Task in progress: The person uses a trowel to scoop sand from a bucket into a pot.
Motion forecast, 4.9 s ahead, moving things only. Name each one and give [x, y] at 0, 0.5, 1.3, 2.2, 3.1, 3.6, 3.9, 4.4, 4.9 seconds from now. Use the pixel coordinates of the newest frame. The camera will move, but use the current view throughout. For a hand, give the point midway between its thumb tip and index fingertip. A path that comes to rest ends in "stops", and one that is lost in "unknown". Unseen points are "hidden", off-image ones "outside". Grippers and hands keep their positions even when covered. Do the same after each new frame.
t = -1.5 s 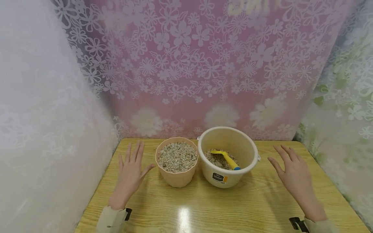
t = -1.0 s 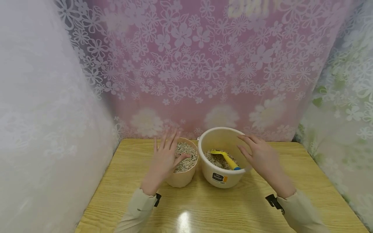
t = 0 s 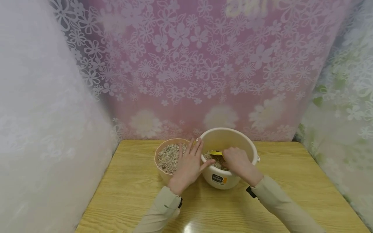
yellow trowel with blue handle: [220, 153] [223, 149] [223, 148] [228, 143] [231, 150] stops
right hand: [229, 163] [237, 151] [233, 140] [237, 137] [242, 147] stops

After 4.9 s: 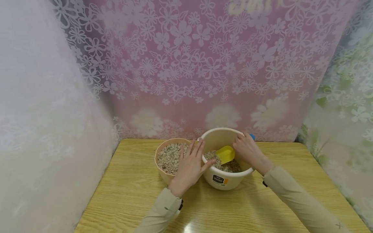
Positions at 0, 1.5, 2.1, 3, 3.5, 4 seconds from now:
yellow trowel with blue handle: [231, 151] [224, 156] [230, 148] [240, 151] stops
right hand: [242, 145] [231, 155] [239, 148] [250, 153] stops

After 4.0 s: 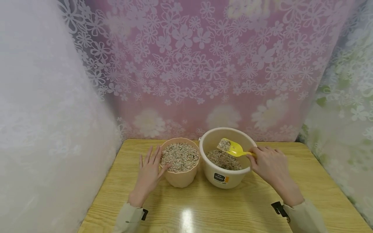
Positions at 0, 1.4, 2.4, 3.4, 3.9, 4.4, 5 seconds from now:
yellow trowel with blue handle: [241, 152] [190, 150] [200, 137] [243, 143] [235, 150] [231, 150] [226, 153]
right hand: [251, 154] [200, 149] [213, 136] [252, 140] [245, 144] [240, 146] [233, 151]

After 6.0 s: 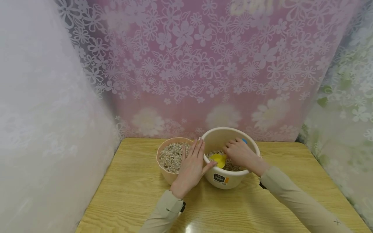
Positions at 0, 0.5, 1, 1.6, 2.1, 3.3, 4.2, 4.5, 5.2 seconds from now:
yellow trowel with blue handle: [224, 158] [225, 156] [231, 149] [239, 151] [240, 153] [239, 151] [216, 145] [202, 152] [192, 158]
right hand: [230, 154] [232, 153] [240, 148] [248, 152] [249, 154] [248, 152] [226, 146] [213, 151] [203, 153]

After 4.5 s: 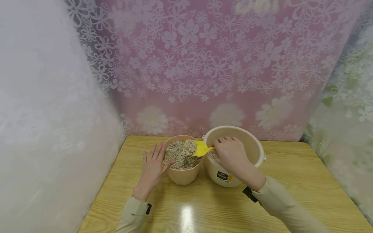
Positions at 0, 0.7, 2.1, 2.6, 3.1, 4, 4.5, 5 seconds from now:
yellow trowel with blue handle: [206, 150] [195, 155] [242, 139] [244, 144] [240, 153] [234, 156] [228, 159] [229, 152]
left hand: [174, 152] [174, 152] [176, 151] [206, 147] [221, 151] stops
right hand: [216, 149] [207, 151] [252, 141] [256, 143] [249, 143] [241, 151] [235, 156] [236, 150]

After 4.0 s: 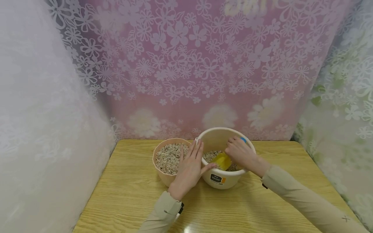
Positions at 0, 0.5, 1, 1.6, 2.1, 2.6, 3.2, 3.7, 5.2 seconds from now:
yellow trowel with blue handle: [227, 158] [221, 160] [222, 154] [233, 147] [238, 148] [240, 151] [239, 150] [238, 147] [184, 149]
right hand: [234, 153] [228, 158] [229, 152] [240, 147] [247, 149] [249, 152] [248, 151] [247, 149] [193, 150]

